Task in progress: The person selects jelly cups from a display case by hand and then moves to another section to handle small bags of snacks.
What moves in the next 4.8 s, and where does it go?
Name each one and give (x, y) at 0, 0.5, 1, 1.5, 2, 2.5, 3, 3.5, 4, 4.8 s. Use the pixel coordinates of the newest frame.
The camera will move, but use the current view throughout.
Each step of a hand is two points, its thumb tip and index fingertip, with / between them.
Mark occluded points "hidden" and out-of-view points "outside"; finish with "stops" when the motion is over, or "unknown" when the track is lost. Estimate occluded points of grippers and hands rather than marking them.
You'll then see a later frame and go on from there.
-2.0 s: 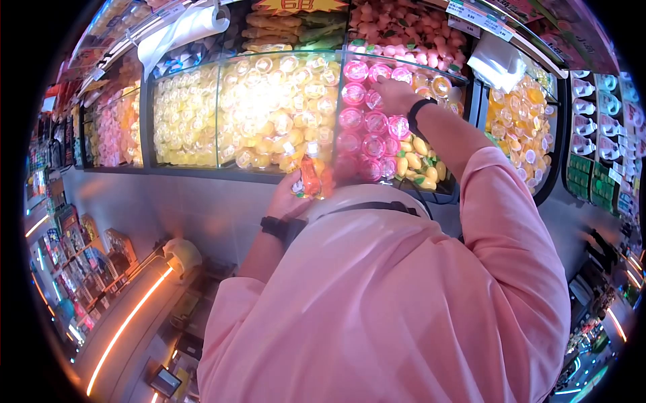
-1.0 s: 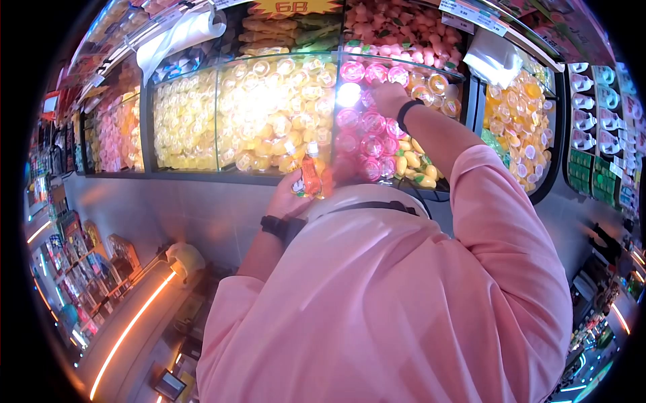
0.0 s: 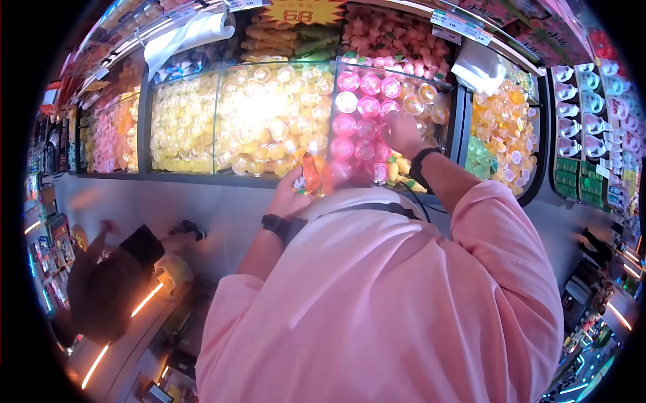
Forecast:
yellow cartoon jelly pouch: (311, 173) (349, 159) (410, 168) (428, 158) (386, 166) (383, 167) (388, 169) (395, 172) stops
yellow cartoon jelly pouch: (302, 181) (342, 162) (403, 174) (380, 180) (376, 181) (376, 174) (409, 171) (413, 162) (404, 156) (402, 171)
left hand: (296, 169)/(310, 161) (344, 153)/(353, 151) (411, 171)/(413, 161) (387, 176)/(386, 171) (382, 177)/(380, 169) (380, 173)/(376, 164) (410, 174)/(405, 165) (383, 169)/(380, 163) (371, 170)/(371, 163) (359, 178)/(357, 172)
right hand: (384, 128)/(387, 124) (386, 154)/(386, 142) (418, 176)/(411, 165) (432, 165)/(431, 156) (393, 174)/(391, 166) (391, 171)/(387, 166) (420, 175)/(415, 172) (413, 162)/(414, 161) (409, 161)/(409, 144) (408, 169)/(406, 168)

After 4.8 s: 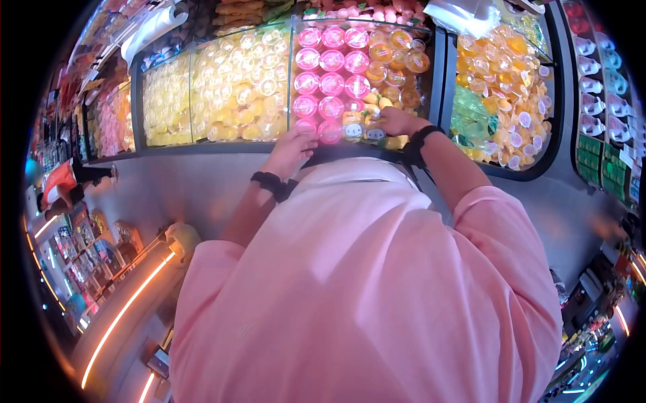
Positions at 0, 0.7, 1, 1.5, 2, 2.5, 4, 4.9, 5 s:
left hand: (311, 135)/(313, 129) (316, 132)/(318, 128) (330, 135)/(331, 130) (320, 131)/(322, 125) (320, 122)/(325, 120) (321, 134)/(324, 133) (331, 139)/(334, 138) (352, 149)/(349, 130) (352, 147)/(350, 130)
right hand: (381, 125)/(380, 124) (372, 125)/(378, 121) (372, 127)/(379, 122) (394, 146)/(393, 143) (394, 118)/(388, 111) (401, 135)/(399, 123) (384, 138)/(391, 140) (385, 162)/(394, 153) (385, 162)/(393, 151)

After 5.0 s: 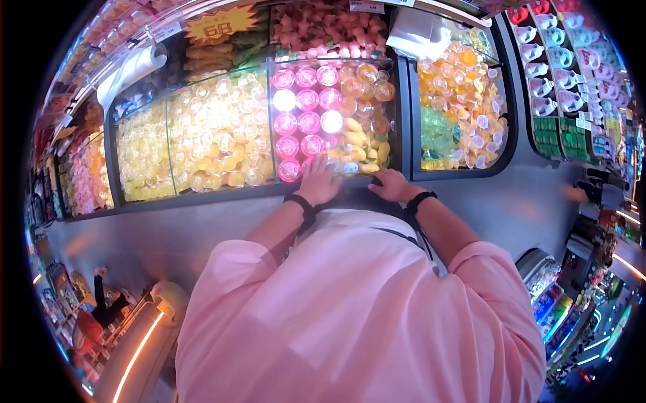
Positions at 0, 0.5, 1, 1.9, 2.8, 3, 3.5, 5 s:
left hand: (339, 179)/(333, 164) (345, 182)/(342, 162) (412, 179)/(400, 160) (353, 106)/(344, 93) (356, 99)/(348, 86) (365, 107)/(363, 99) (369, 119)/(370, 113) (424, 147)/(420, 146)
right hand: (370, 187)/(374, 176) (404, 165)/(396, 162) (459, 156)/(449, 150) (437, 165)/(430, 155) (382, 114)/(377, 115) (370, 103)/(364, 105) (373, 101)/(380, 98) (476, 143)/(471, 144)

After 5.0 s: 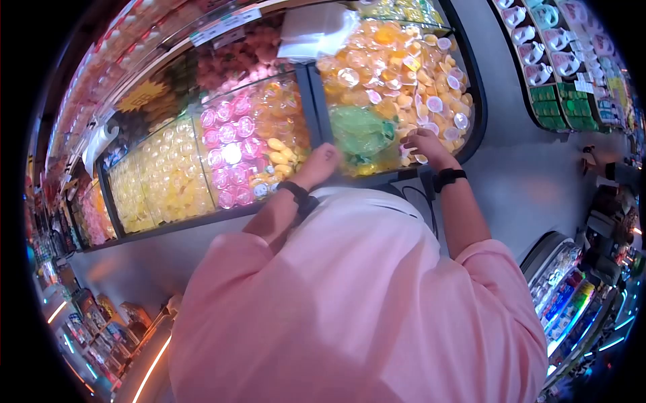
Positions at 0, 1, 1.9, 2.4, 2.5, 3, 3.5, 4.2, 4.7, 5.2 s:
left hand: (338, 155)/(336, 155) (372, 163)/(363, 149) (366, 156)/(358, 138) (361, 147)/(342, 131) (357, 147)/(338, 130) (360, 147)/(347, 131) (366, 156)/(368, 159) (358, 155)/(361, 158) (364, 153)/(356, 147) (351, 161)/(346, 160)
right hand: (409, 136)/(405, 137) (404, 137)/(399, 128) (400, 134)/(396, 125) (399, 133)/(395, 127) (397, 133)/(395, 126) (383, 133)/(380, 128) (394, 143)/(393, 136) (383, 147)/(378, 139) (391, 156)/(387, 141) (380, 153)/(379, 146)

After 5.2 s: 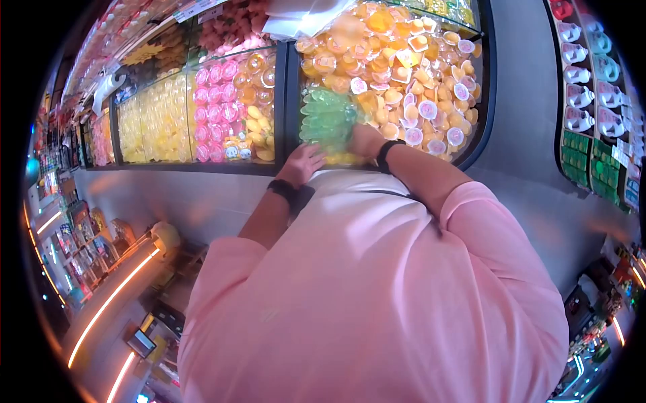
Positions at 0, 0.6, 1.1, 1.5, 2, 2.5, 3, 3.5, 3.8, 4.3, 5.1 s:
orange jelly cup: (366, 102) (366, 102) (366, 102) (366, 102) (366, 102) (366, 102) (366, 102) (366, 102) (369, 102) (366, 99) (378, 132)
left hand: (311, 147)/(313, 143) (320, 144)/(322, 139) (301, 208)/(298, 206) (285, 253)/(283, 251) (275, 242)/(275, 241) (274, 253)/(274, 252) (272, 261)/(273, 261) (261, 261)/(261, 260) (249, 178)/(252, 177) (311, 171)/(314, 167) (318, 167)/(327, 151)
right hand: (347, 146)/(352, 138) (345, 136)/(343, 102) (353, 139)/(346, 105) (381, 144)/(384, 117) (369, 140)/(376, 120) (370, 138)/(372, 126) (379, 132)/(378, 122) (379, 141)/(381, 130) (373, 119)/(381, 110) (367, 109)/(379, 115) (383, 134)/(391, 135)

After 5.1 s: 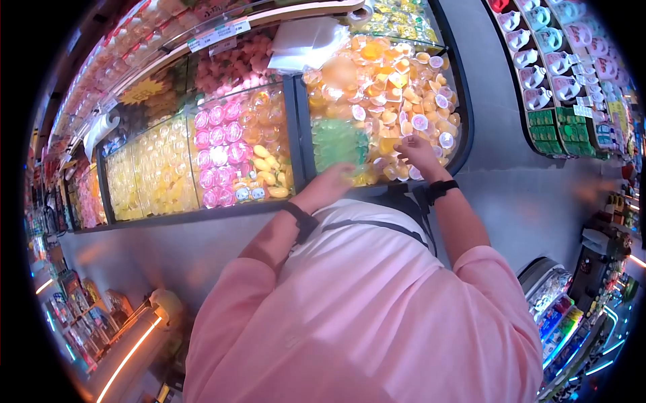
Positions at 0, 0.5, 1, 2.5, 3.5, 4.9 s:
orange jelly cup: (389, 146) (400, 135) (380, 123) (372, 109) stops
left hand: (347, 184)/(352, 168) (393, 153)/(380, 134) (388, 123)/(381, 115) (367, 96)/(366, 100) (368, 100)/(365, 101) (370, 100)/(380, 106)
right hand: (396, 145)/(401, 146) (411, 131)/(412, 129) (388, 109)/(382, 120) (382, 104)/(376, 102) (384, 103)/(382, 96) (375, 110)/(374, 102)

